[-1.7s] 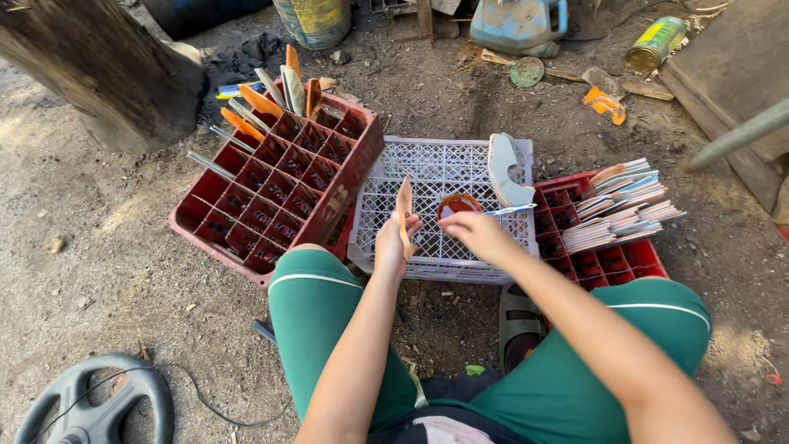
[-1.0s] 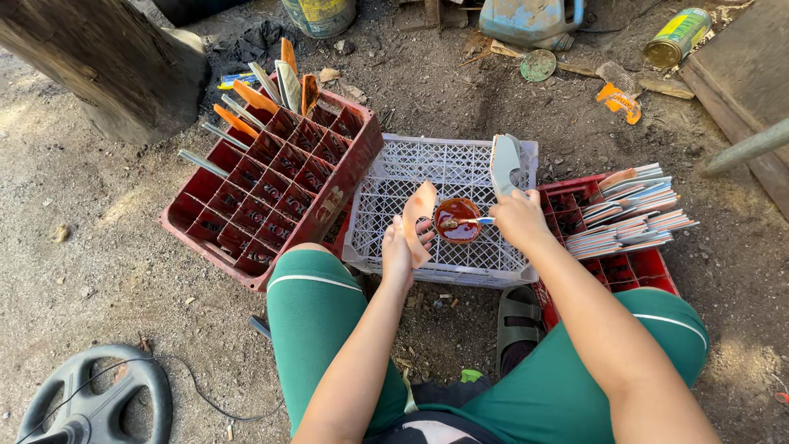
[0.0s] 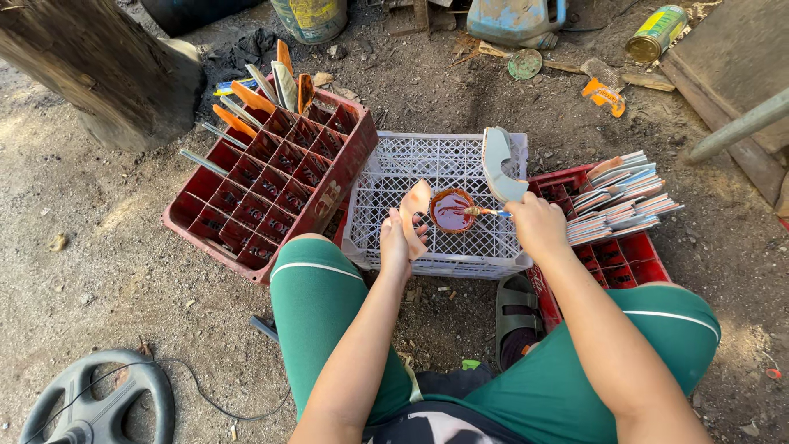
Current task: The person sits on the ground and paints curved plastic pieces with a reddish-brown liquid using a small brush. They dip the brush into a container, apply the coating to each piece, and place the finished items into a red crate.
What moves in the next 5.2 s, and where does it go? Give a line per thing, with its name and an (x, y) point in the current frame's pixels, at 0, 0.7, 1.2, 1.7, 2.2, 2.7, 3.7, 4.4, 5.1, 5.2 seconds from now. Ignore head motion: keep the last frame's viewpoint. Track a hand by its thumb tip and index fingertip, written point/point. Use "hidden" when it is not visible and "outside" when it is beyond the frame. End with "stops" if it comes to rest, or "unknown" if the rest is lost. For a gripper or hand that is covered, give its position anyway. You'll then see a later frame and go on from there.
small brush with blue and white handle: (491, 212) (482, 206) (492, 209) (479, 190) (458, 213) (505, 159) (469, 209) (460, 213) (487, 193) (465, 214)
right hand: (515, 217)/(509, 212) (498, 215)/(494, 207) (522, 217)/(518, 210) (503, 203)/(501, 193) (475, 226)/(470, 211) (529, 187)/(528, 171) (470, 222)/(470, 210) (477, 223)/(475, 212) (497, 211)/(492, 206) (477, 224)/(474, 215)

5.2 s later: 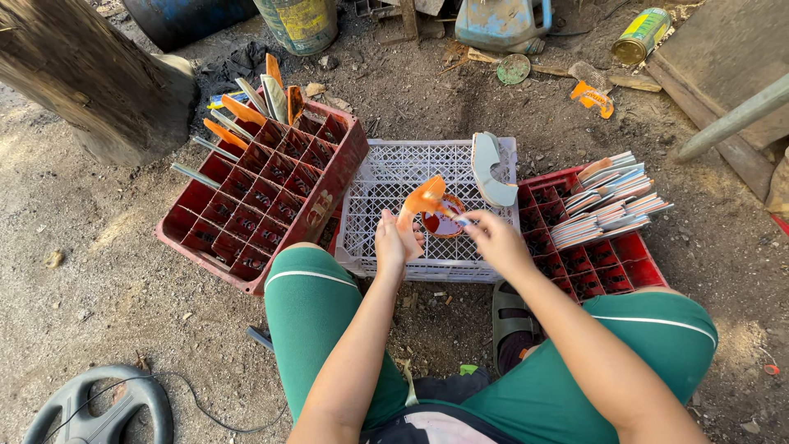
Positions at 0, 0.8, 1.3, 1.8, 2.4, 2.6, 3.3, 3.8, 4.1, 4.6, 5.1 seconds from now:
curved orange plastic piece: (409, 210) (411, 174) (435, 196) (430, 190) (439, 201) (440, 203) (440, 212) (432, 202) (434, 199) (430, 197) (428, 201)
small brush with blue and white handle: (456, 218) (484, 189) (474, 194) (454, 215) (458, 209) (468, 208) (471, 210) (467, 217) (462, 214) (478, 197) (473, 203)
left hand: (384, 210)/(404, 216) (418, 211)/(400, 196) (417, 223)/(414, 210) (418, 221)/(413, 206) (422, 231)/(420, 213) (420, 233)/(418, 214) (416, 237)/(417, 222) (417, 225)/(409, 216) (417, 228)/(412, 214) (416, 224)/(410, 210) (422, 233)/(405, 194)
right hand: (469, 228)/(466, 219) (499, 197)/(486, 201) (472, 212)/(477, 207) (472, 215)/(476, 209) (472, 216)/(477, 208) (471, 216)/(476, 209) (474, 219)/(478, 211) (472, 223)/(476, 215) (467, 222)/(472, 215) (484, 208)/(488, 198) (477, 213)/(480, 205)

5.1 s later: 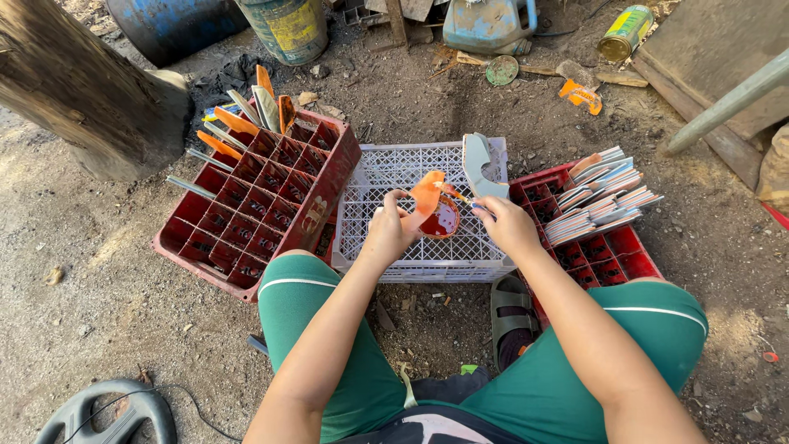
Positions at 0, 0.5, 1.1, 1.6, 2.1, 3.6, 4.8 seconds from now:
curved orange plastic piece: (424, 201) (419, 191) (425, 191) (429, 183) (403, 193) (408, 193) (441, 189)
small brush with blue and white handle: (469, 201) (439, 223) (462, 207) (489, 178) (450, 210) (481, 192) (487, 177)
left hand: (420, 232)/(401, 194) (410, 218)/(385, 176) (418, 220)/(384, 178) (417, 217)/(394, 178) (389, 208)/(393, 207) (392, 209)/(395, 207) (441, 232)/(420, 200)
right hand: (473, 211)/(476, 202) (453, 236)/(453, 226) (465, 218)/(466, 208) (495, 188)/(497, 180) (457, 218)/(458, 208) (479, 203)/(483, 197) (483, 194)/(485, 191)

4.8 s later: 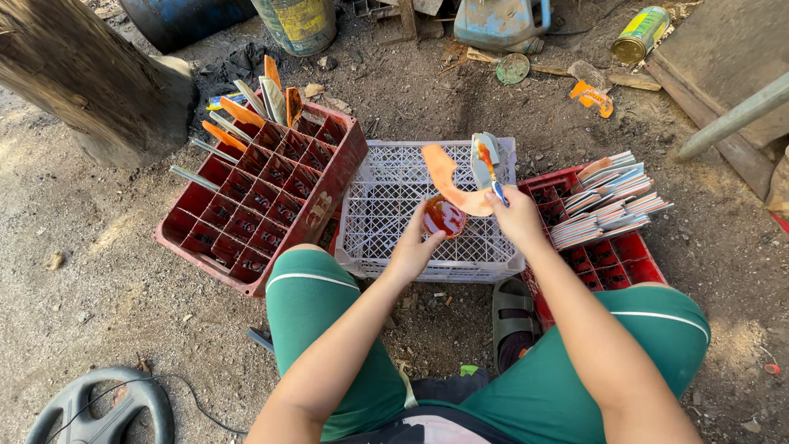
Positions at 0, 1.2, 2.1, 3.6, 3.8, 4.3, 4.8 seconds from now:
curved orange plastic piece: (446, 187) (428, 204) (435, 209) (440, 216) (439, 213) (432, 206) (438, 211)
small brush with blue and white handle: (493, 178) (463, 214) (467, 213) (470, 210) (475, 205) (455, 224) (483, 197)
left hand: (445, 231)/(424, 198) (406, 224)/(403, 218) (410, 229)/(408, 222) (403, 233)/(408, 227) (405, 231)/(408, 224) stops
right hand: (488, 195)/(490, 192) (467, 223)/(472, 227) (477, 217)/(475, 216) (473, 216)/(486, 217) (472, 214)/(485, 216) (468, 220)/(479, 221) (482, 208)/(492, 210)

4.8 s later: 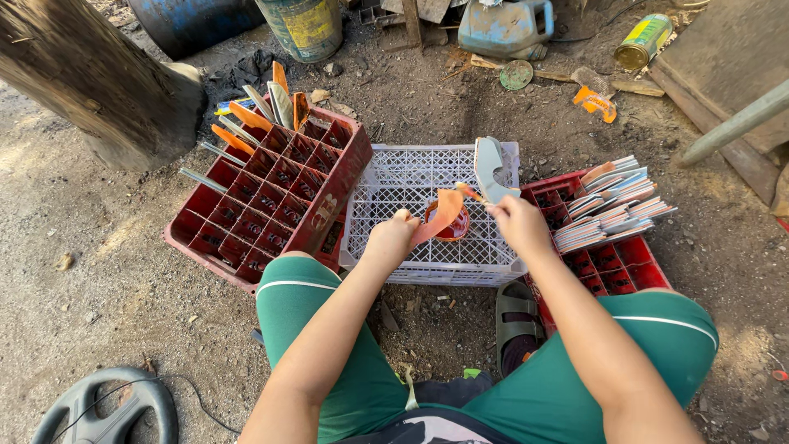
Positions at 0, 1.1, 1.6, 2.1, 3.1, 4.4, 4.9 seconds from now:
curved orange plastic piece: (441, 216) (418, 216) (410, 216) (404, 216) (412, 219) (427, 224) (419, 219)
small brush with blue and white handle: (486, 202) (473, 228) (477, 204) (481, 198) (492, 194) (471, 213) (480, 200)
left hand: (413, 233)/(412, 228) (416, 221)/(424, 220) (401, 221)/(420, 218) (399, 223)/(413, 219) (405, 225)/(423, 221) (416, 231)/(437, 226) (406, 227)/(428, 219)
right hand: (485, 213)/(495, 215) (472, 227)/(484, 226) (479, 215)/(493, 218) (490, 209)/(499, 207) (500, 203)/(496, 214) (471, 217)/(476, 218) (479, 211)/(485, 213)

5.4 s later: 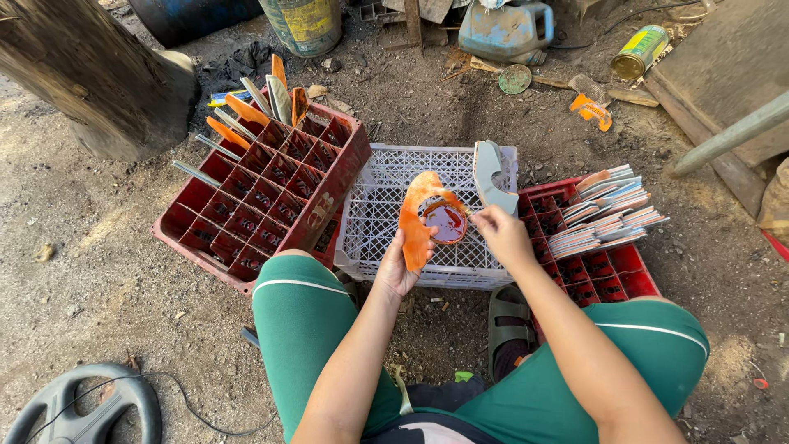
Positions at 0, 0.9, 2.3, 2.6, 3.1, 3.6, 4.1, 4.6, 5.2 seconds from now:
small brush with blue and white handle: (466, 211) (465, 216) (473, 203) (471, 217) (465, 219) (487, 199) (467, 212) (473, 207) (478, 203)
right hand: (478, 216)/(484, 215) (476, 222)/(478, 217) (480, 211)/(486, 204) (471, 220)/(482, 215) (469, 221)/(479, 218) (485, 209)/(499, 207) (478, 216)/(486, 211) (480, 217)/(486, 215) (486, 212)/(495, 205)

